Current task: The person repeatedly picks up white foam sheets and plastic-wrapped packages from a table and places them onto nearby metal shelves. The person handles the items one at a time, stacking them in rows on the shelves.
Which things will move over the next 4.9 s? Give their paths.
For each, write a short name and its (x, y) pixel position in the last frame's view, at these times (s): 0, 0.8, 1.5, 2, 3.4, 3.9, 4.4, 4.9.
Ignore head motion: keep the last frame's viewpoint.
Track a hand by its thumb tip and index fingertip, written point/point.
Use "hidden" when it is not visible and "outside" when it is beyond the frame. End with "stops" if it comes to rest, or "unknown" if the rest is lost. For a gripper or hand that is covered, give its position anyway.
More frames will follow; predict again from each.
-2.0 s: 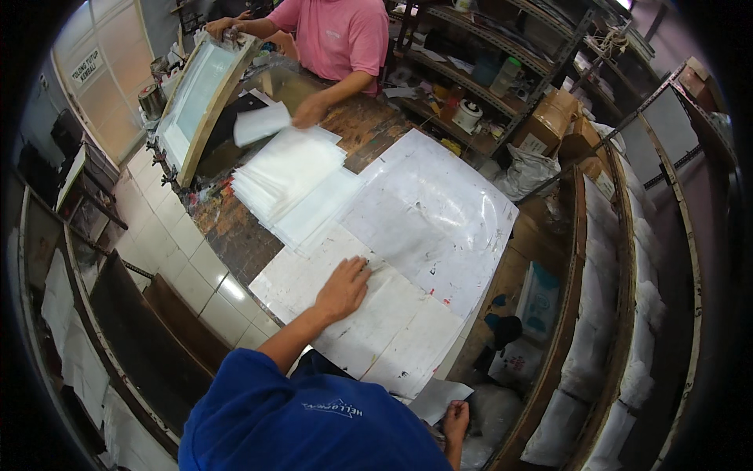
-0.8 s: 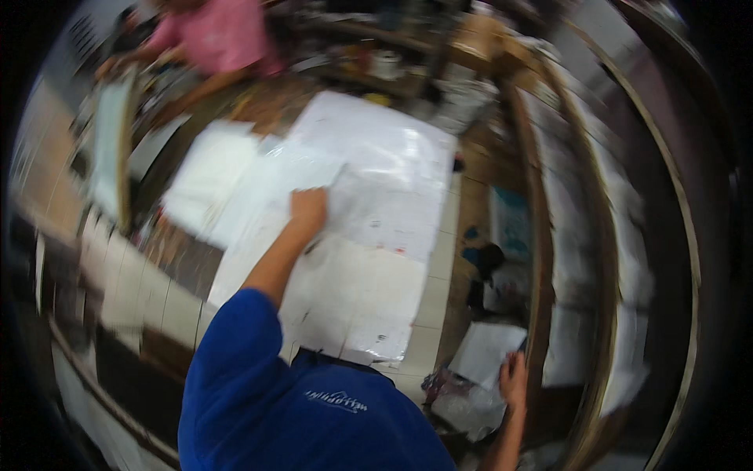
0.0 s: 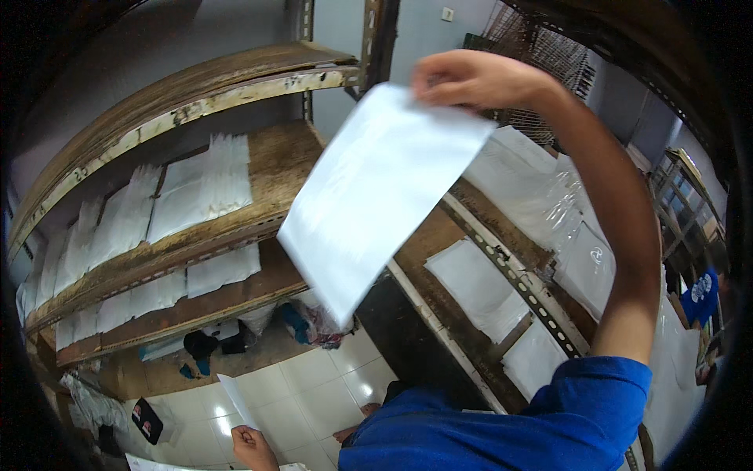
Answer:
translucent white printed plastic bag: (376, 194) (519, 159) (530, 159) (530, 159) hidden hidden hidden hidden
translucent white printed plastic bag: (239, 404) (313, 373) (318, 357) (331, 396) hidden hidden hidden hidden
left hand: (251, 432)/(251, 430) (302, 392)/(301, 392) (308, 388)/(306, 388) (317, 420)/(309, 415) outside outside outside outside
right hand: (423, 103)/(420, 105) (563, 159)/(567, 166) (534, 118)/(538, 117) (306, 375)/(317, 357) (413, 98)/(400, 89) outside/(204, 469) outside outside

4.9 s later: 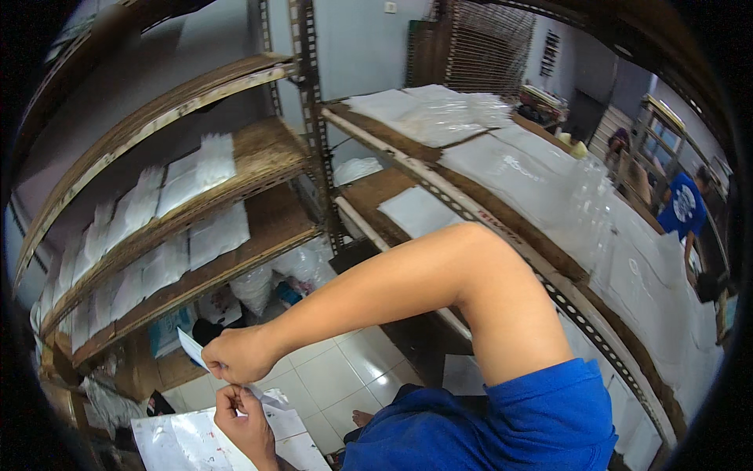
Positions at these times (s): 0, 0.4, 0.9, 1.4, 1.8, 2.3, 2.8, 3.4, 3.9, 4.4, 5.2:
translucent white printed plastic bag: (200, 353) (418, 121) (537, 157) (536, 152) hidden hidden hidden hidden hidden hidden hidden
translucent white printed plastic bag: hidden hidden hidden hidden hidden hidden outside outside outside (341, 448) (521, 160)
left hand: (244, 391)/(246, 395) (292, 406)/(292, 405) (310, 437)/(304, 436) (308, 439)/(308, 439) outside outside outside outside outside (345, 461)/(339, 456) (336, 470)/(327, 468)
right hand: (230, 376)/(226, 370) (500, 89)/(494, 88) (581, 154)/(585, 160) (581, 130)/(583, 131) (350, 195)/(351, 180) (285, 425)/(282, 419) (366, 399)/(371, 399) (368, 413)/(373, 412) (346, 446)/(341, 440) (326, 434)/(323, 431) (562, 150)/(566, 155)

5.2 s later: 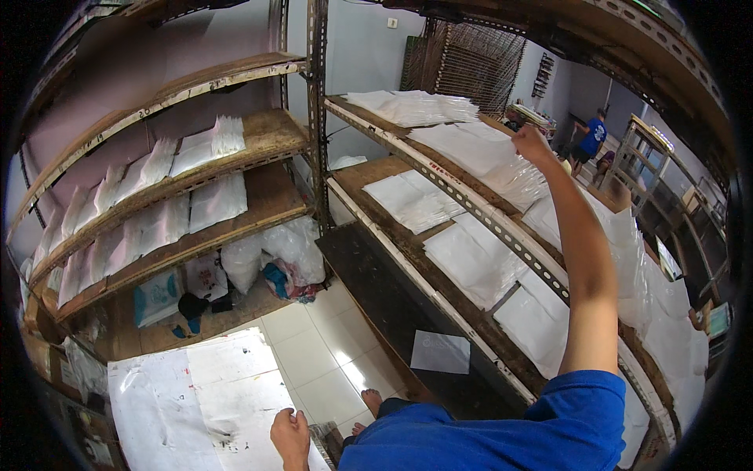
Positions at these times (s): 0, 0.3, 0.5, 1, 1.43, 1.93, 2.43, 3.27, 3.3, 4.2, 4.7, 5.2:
translucent white printed plastic bag: hidden hidden hidden hidden hidden hidden hidden outside outside outside outside (255, 420)
left hand: (300, 415)/(292, 414) (303, 418)/(296, 416) (306, 418)/(298, 416) (306, 436)/(288, 431) (313, 452)/(284, 450) (312, 451)/(284, 450) (313, 452)/(284, 450) (312, 451)/(287, 449) (311, 452)/(288, 450) (207, 452)/(197, 460) (233, 444)/(226, 446) (323, 431)/(307, 423)
right hand: (512, 136)/(516, 141) (517, 141)/(521, 143) (495, 113)/(500, 114) (315, 247)/(309, 246) (368, 382)/(371, 384) (373, 367)/(376, 366) (381, 385)/(385, 383) (376, 381)/(379, 379) (378, 380)/(380, 378) (385, 374)/(390, 375) (389, 383)/(394, 384) (331, 388)/(331, 389)

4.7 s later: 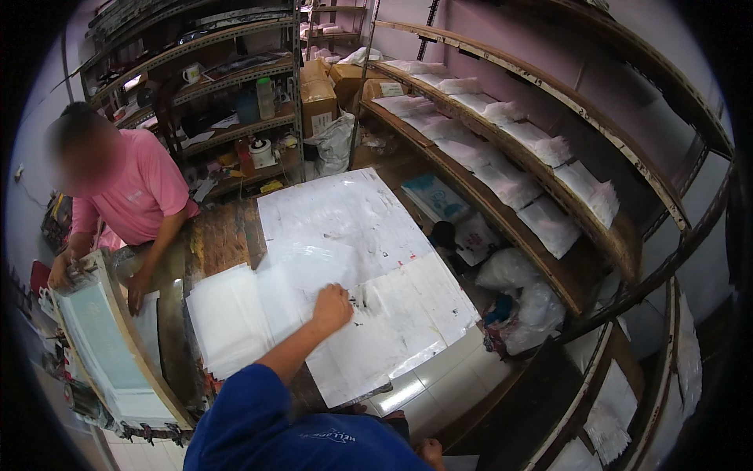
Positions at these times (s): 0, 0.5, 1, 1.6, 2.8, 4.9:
translucent white printed plastic bag: (311, 274) (394, 333) (396, 340) (400, 342) (431, 356) hidden
left hand: (349, 306)/(344, 299) (389, 393)/(396, 379) (388, 397)/(396, 387) (388, 399)/(398, 388) (383, 399)/(392, 390) (368, 353)/(367, 337)
right hand: (424, 438)/(421, 442) (430, 393)/(427, 393) (414, 386)/(412, 378) (412, 388)/(409, 380) (446, 380)/(445, 375) (690, 340)/(690, 313)

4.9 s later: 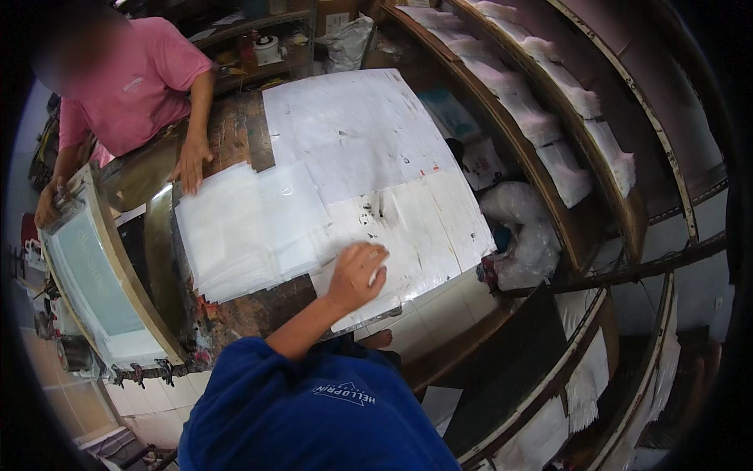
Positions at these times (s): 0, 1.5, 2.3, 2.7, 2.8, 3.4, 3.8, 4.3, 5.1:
translucent white printed plastic bag: (288, 206) (378, 272) (600, 441) outside outside outside hidden hidden hidden
translucent white printed plastic bag: hidden hidden hidden hidden hidden hidden hidden (283, 214) (311, 182)
left hand: (381, 270)/(383, 252) (403, 335)/(414, 322) (399, 296)/(416, 286) (417, 301)/(426, 294) (416, 300)/(425, 293) (412, 301)/(424, 293) (395, 287)/(411, 275) (353, 291)/(367, 276) (368, 192)/(351, 167)
right hand: (690, 344)/(696, 320) (419, 316)/(417, 305) outside unknown

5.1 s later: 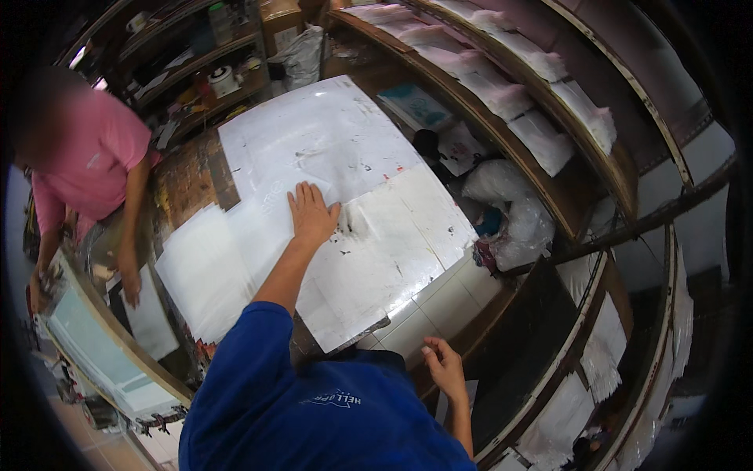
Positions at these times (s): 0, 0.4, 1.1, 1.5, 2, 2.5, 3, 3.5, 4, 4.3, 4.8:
translucent white printed plastic bag: (282, 210) (350, 262) (367, 298) (385, 302) (579, 338) hidden hidden hidden hidden hidden hidden
translucent white printed plastic bag: hidden hidden hidden hidden hidden hidden hidden hidden (285, 194) (285, 194) (313, 206)
left hand: (340, 209)/(319, 187) (388, 324)/(391, 282) (400, 349)/(407, 342) (396, 357)/(401, 349) (347, 309)/(346, 300) (352, 307)/(353, 298) (353, 303)/(353, 295) (353, 299)/(352, 290) (358, 315)/(359, 313) (359, 317)/(360, 312) (360, 253)/(346, 221)
right hand: (427, 350)/(427, 342) (416, 355)/(413, 348) (419, 322)/(416, 314) (435, 327)/(433, 321) (578, 297)/(587, 277) unknown

